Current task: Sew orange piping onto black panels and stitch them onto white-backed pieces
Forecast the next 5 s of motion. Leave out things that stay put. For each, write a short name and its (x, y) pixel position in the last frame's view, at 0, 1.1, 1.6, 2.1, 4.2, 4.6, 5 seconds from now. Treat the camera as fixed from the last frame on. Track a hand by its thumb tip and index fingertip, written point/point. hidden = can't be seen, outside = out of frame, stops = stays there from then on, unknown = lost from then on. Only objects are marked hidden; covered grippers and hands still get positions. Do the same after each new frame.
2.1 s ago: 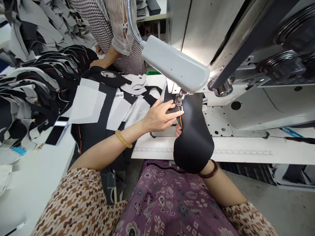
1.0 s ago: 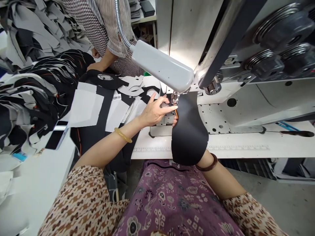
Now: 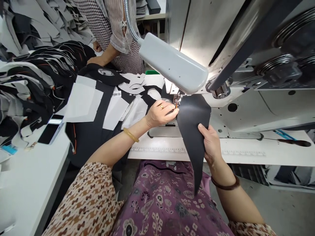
curved black panel with orange piping: (193, 128) (199, 117) (194, 111) stops
large black piece with white backing: (96, 110) (96, 110) (96, 110) (96, 110) (164, 150) (178, 155) (181, 160)
left hand: (173, 112)/(177, 112) (157, 140)/(156, 139) (124, 131)/(124, 126) (140, 132)/(136, 125) (134, 131)/(138, 130) (144, 138)/(144, 134) (154, 136)/(153, 135)
right hand: (199, 124)/(197, 122) (195, 107)/(195, 106) (199, 108)/(206, 102) (155, 163)/(157, 161) unknown

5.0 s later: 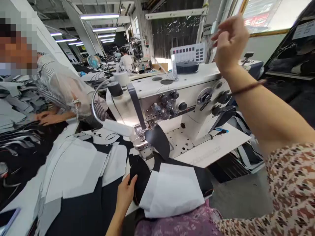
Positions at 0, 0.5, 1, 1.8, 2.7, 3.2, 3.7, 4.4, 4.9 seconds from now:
curved black panel with orange piping: (159, 140) (159, 140) (159, 140) (167, 132) (156, 139) (156, 139) (152, 138) stops
large black piece with white backing: (170, 187) (158, 190) (155, 174) (157, 167) (162, 165) (163, 165) (160, 165) (171, 154) (170, 160)
left hand: (137, 174)/(137, 173) (138, 177)/(140, 173) (136, 142)/(138, 147) (137, 150)/(144, 146) (146, 151)/(148, 142) (145, 153)/(148, 144) (145, 151)/(147, 142) (142, 150)/(147, 143) (148, 147)/(146, 150)
right hand: (219, 41)/(213, 43) (140, 174)/(145, 174) (142, 150)/(147, 151) (151, 138)/(158, 144) (150, 130)/(152, 130) (151, 130)/(153, 131) (152, 132)/(153, 134) (161, 157)/(161, 162) unknown

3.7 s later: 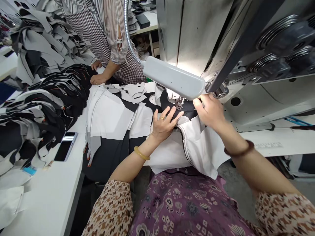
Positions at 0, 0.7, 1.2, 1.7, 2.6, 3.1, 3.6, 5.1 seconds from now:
curved black panel with orange piping: (190, 108) (193, 112) (194, 111) (191, 112) (191, 107) (190, 108) (188, 107) (193, 116)
large black piece with white backing: (193, 143) (216, 137) (211, 142) (211, 140) (209, 139) (210, 139) (208, 139) (225, 150)
left hand: (176, 121)/(183, 112) (174, 120)/(182, 114) (184, 120)/(179, 121) (180, 122)/(182, 120) (184, 117)/(181, 113) (177, 118)/(181, 118) (177, 116)/(180, 117) (183, 120)/(183, 120)
right hand: (195, 101)/(193, 104) (203, 137)/(198, 141) unknown

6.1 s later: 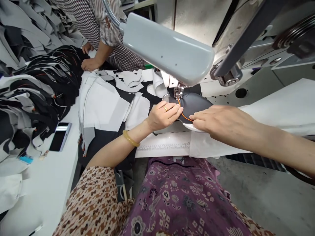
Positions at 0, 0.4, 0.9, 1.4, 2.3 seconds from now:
curved black panel with orange piping: (193, 105) (192, 99) (191, 100) (191, 96) (189, 99)
left hand: (178, 113)/(183, 112) (176, 108)/(182, 104) (179, 110)/(180, 108) (175, 106)/(180, 104) (177, 111)/(181, 109)

